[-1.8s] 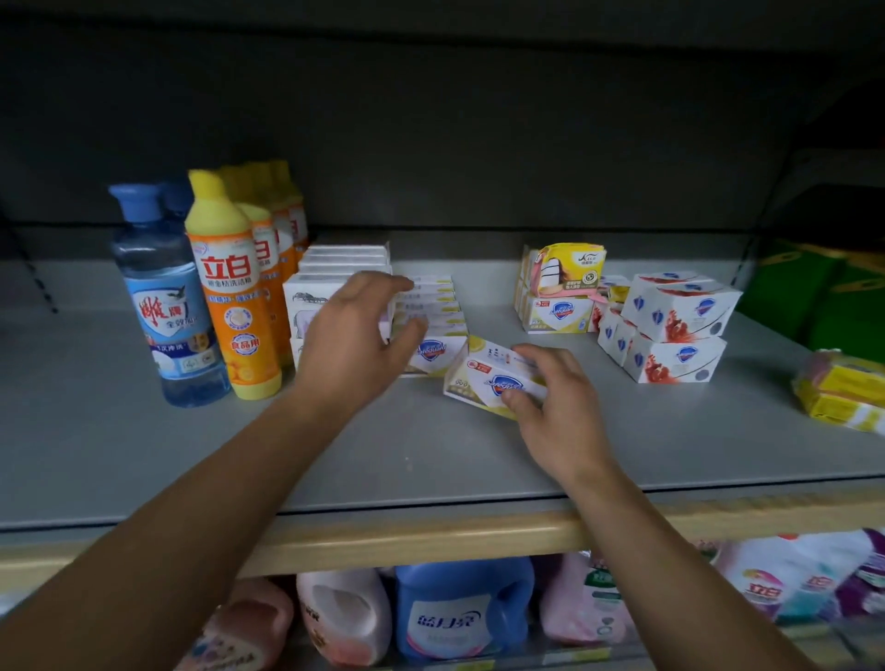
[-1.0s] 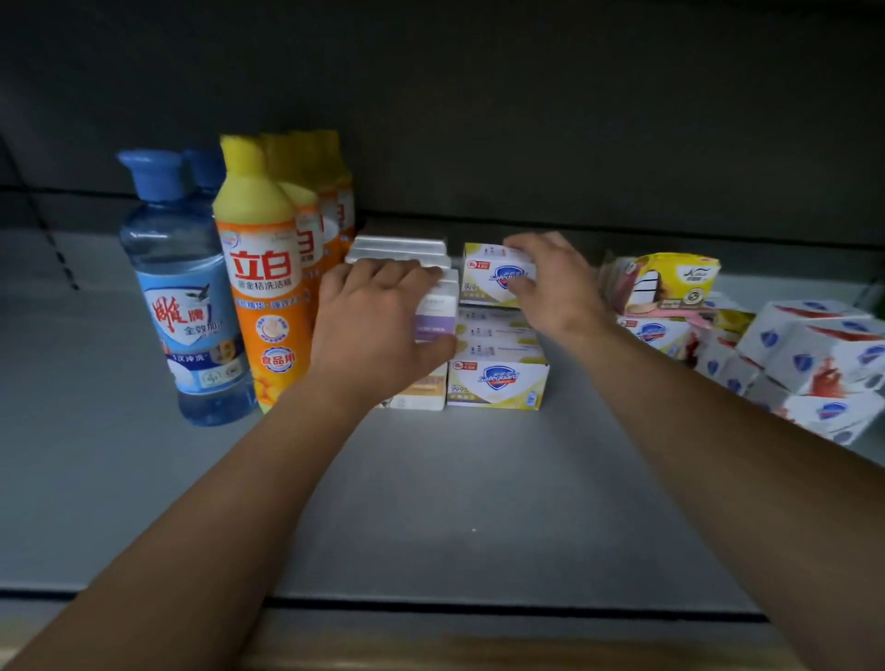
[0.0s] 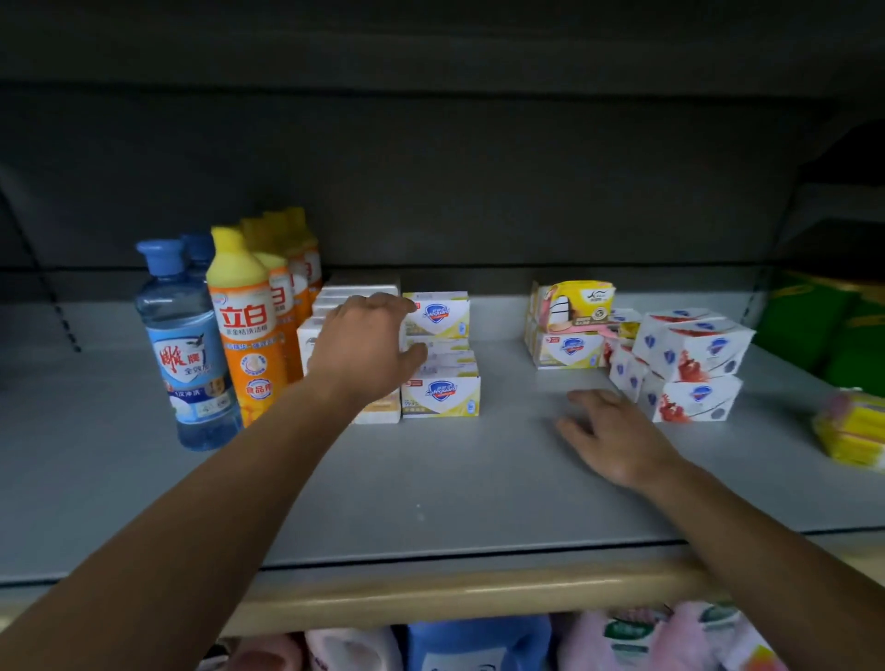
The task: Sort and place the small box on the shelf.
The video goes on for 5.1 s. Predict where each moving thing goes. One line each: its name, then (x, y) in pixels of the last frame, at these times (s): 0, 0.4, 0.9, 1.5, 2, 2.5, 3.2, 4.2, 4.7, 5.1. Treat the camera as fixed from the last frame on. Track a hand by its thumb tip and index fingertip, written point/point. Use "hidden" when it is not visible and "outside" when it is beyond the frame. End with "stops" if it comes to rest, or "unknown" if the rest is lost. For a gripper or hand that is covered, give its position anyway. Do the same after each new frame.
yellow and pink soap packet: (577, 303) (577, 303) (577, 303) (550, 342) (541, 413) (548, 416) (566, 403) (791, 471) (854, 479) (847, 457)
left hand: (424, 345)/(410, 303) (538, 331)/(530, 301) (559, 310)/(548, 284) (525, 353)/(521, 339) (513, 403)/(520, 400) (518, 399)/(520, 408) (529, 427)/(533, 387) (736, 442)/(720, 445) (666, 487)/(639, 450) (674, 495)/(642, 454)
right hand: (558, 419)/(568, 393) (576, 433)/(584, 413) (579, 433)/(586, 410) (581, 437)/(591, 424) (597, 390)/(576, 378) (578, 412)/(576, 394) (568, 434)/(581, 394) (808, 521)/(830, 451) (864, 514)/(880, 468) (843, 487)/(859, 442)

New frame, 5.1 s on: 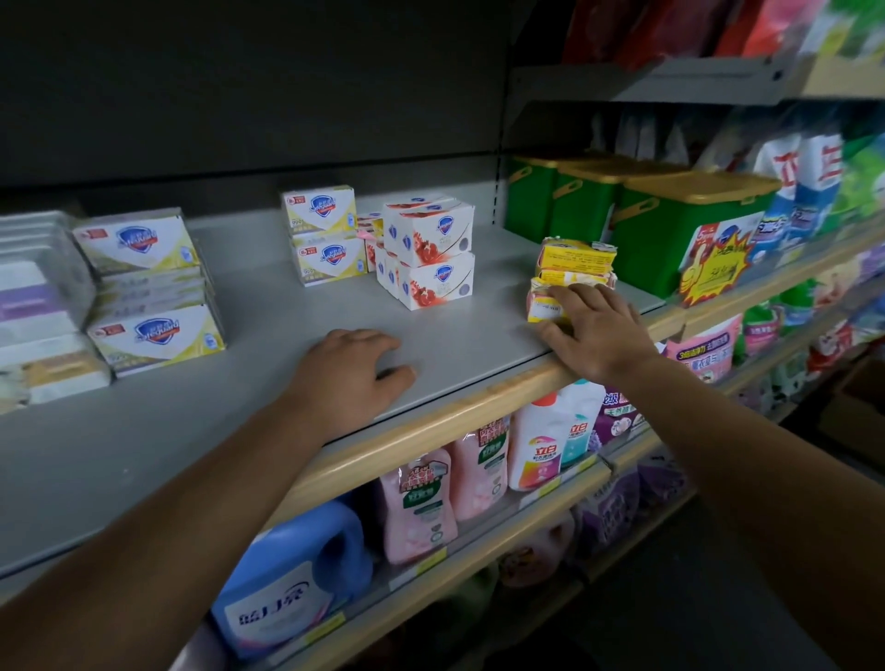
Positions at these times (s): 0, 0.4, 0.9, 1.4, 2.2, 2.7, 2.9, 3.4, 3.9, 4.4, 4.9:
white and yellow Safeguard soap box: (332, 259) (332, 259) (314, 254) (284, 278) (199, 366) (174, 346) (181, 357) (189, 359) (181, 347) (191, 348) (191, 383)
left hand: (416, 367)/(397, 340) (313, 390)/(299, 359) (201, 398)/(211, 373) (212, 400)/(214, 360) (166, 352)/(171, 342) (102, 307)/(143, 344) (113, 313)/(152, 357) (139, 349)/(139, 307) (166, 365)/(158, 343) (163, 348)/(162, 340) (200, 380)/(185, 336)
right hand: (541, 323)/(553, 286) (384, 323)/(393, 273) (297, 278)/(308, 236) (291, 279)/(267, 252) (221, 381)/(204, 322) (216, 341)/(233, 360) (229, 314)/(237, 365) (241, 348)/(248, 313) (241, 366)/(233, 334) (242, 348)/(244, 312) (252, 322)/(244, 317)

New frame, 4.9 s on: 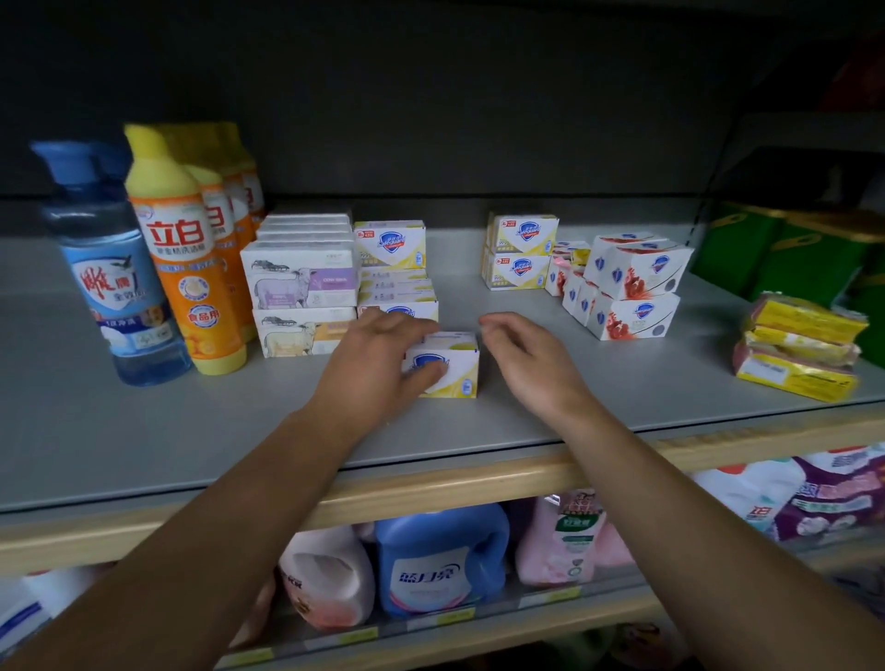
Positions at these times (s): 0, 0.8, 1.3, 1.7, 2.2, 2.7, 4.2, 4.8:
white and yellow Safeguard soap box: (440, 365) (428, 228) (399, 252) (398, 251) (390, 244) stops
white and yellow Safeguard soap box: (526, 232) (526, 232) (526, 232) (526, 232) (526, 232) (539, 223) (446, 329) (449, 337)
left hand: (438, 364)/(432, 326) (426, 230)/(416, 199) (399, 250)/(394, 228) (407, 250)/(397, 226) (517, 239)/(504, 207) (523, 237)/(520, 208) (410, 308)/(419, 329) (411, 328)/(415, 315)
right hand: (486, 325)/(475, 319) (512, 353)/(519, 340) (511, 352)/(518, 336) (510, 351)/(516, 336) (512, 351)/(518, 337) (509, 353)/(518, 338) (470, 328)/(465, 319) (463, 356)/(469, 322)

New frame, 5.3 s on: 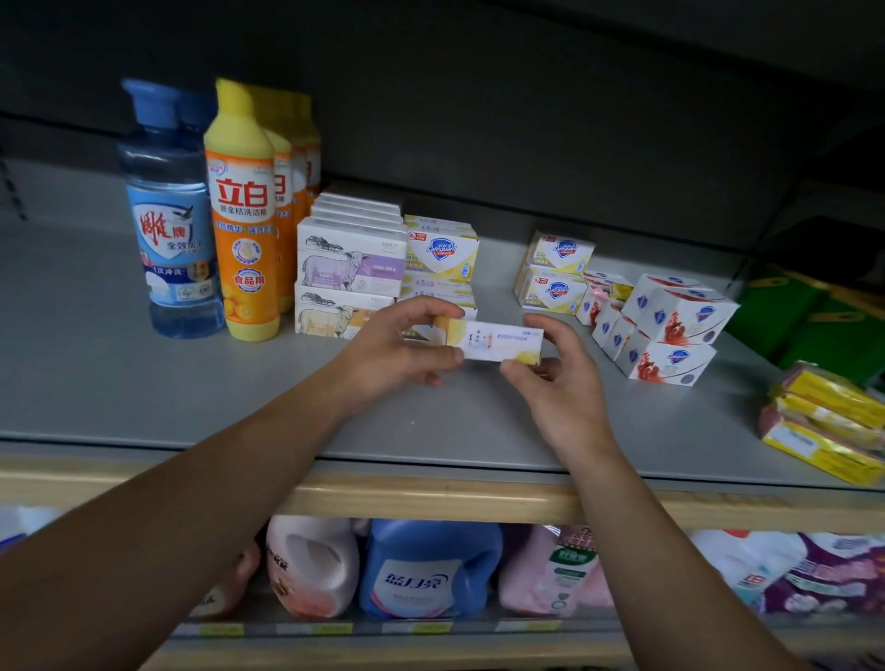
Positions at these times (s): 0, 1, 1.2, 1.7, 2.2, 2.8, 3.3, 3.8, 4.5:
white and yellow Safeguard soap box: (494, 342) (473, 360) (481, 286) (445, 256) (445, 257) (437, 256) stops
white and yellow Safeguard soap box: (553, 291) (553, 291) (553, 291) (553, 291) (553, 291) (553, 291) (556, 293) (542, 294) (471, 353)
left hand: (458, 358)/(462, 322) (399, 379)/(374, 376) (393, 376)/(377, 372) (389, 380)/(389, 359) (387, 382)/(388, 358) (474, 353)/(478, 317) (570, 299)/(562, 273) (551, 299)/(538, 272) (471, 339)/(469, 342)
right hand: (503, 361)/(522, 319) (481, 367)/(483, 324) (484, 299)/(495, 258) (439, 260)/(444, 225) (447, 267)/(464, 223) (547, 383)/(556, 369) (549, 382)/(557, 367) (549, 382)/(557, 366) (503, 395)/(534, 315)

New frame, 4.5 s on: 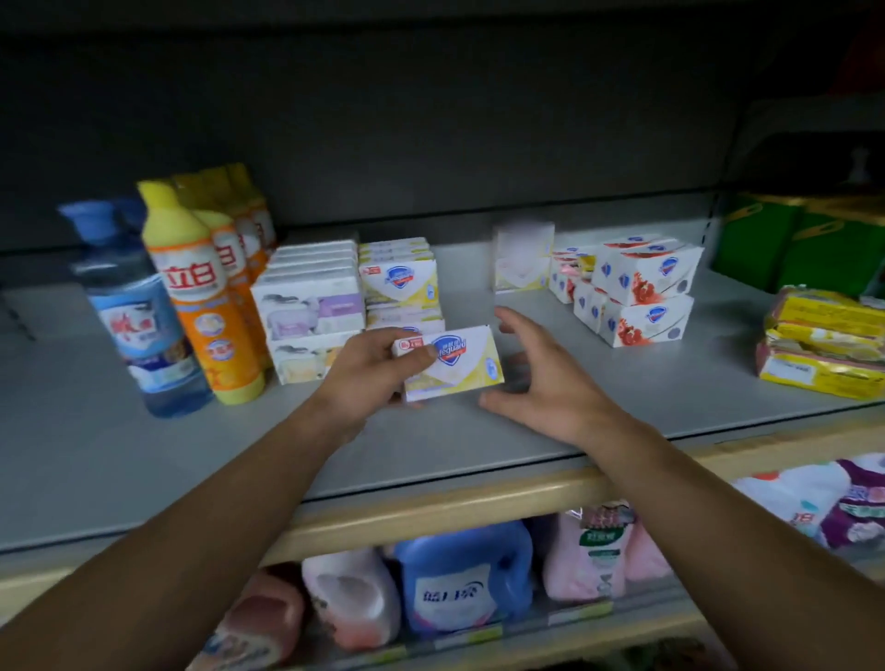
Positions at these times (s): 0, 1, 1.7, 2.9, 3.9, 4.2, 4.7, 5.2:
white and yellow Safeguard soap box: (448, 362) (449, 365) (451, 368) (449, 377) (400, 283) stops
left hand: (433, 353)/(434, 355) (413, 351)/(414, 348) (413, 373)/(416, 355) (371, 412)/(358, 383) (361, 412)/(361, 388) (361, 412)/(360, 388) (372, 405)/(366, 371) (500, 286)/(496, 273)
right hand: (478, 399)/(491, 313) (468, 376)/(474, 328) (468, 389)/(468, 351) (444, 385)/(440, 341) (393, 285)/(383, 252) (390, 284)/(384, 250) (505, 343)/(512, 312) (538, 367)/(549, 349)

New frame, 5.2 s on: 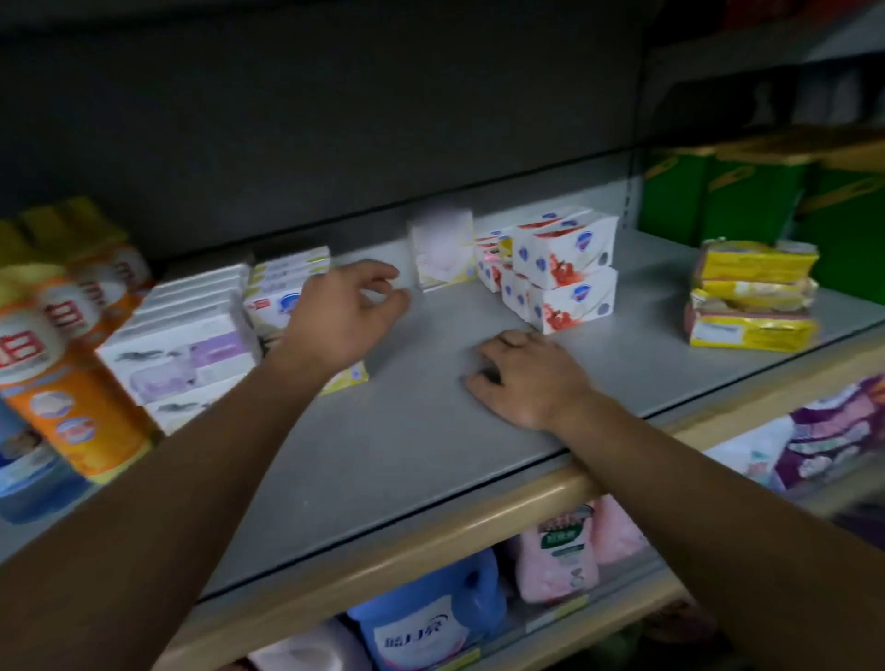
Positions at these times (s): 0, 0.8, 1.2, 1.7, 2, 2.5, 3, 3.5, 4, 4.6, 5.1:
white and yellow Safeguard soap box: (441, 228) (442, 232) (455, 228) (365, 371) (341, 396) (357, 390) (358, 382) (349, 398) (368, 394) (378, 402) (367, 389)
left hand: (402, 294)/(399, 278) (438, 245)/(417, 231) (445, 234)/(428, 209) (340, 362)/(339, 363) (282, 371)/(312, 390) (298, 381)/(318, 406) (314, 410)/(306, 368) (317, 417)/(309, 394) (331, 407)/(316, 388) (284, 434)/(278, 402) (270, 460)/(274, 438)
right hand: (464, 373)/(478, 349) (470, 367)/(480, 345) (469, 370)/(480, 350) (390, 407)/(379, 313) (354, 408)/(366, 377) (389, 372)/(377, 370) (389, 388)/(387, 357) (386, 420)/(368, 366) (387, 382)/(390, 367) (388, 396)/(395, 348) (366, 397)/(350, 356)

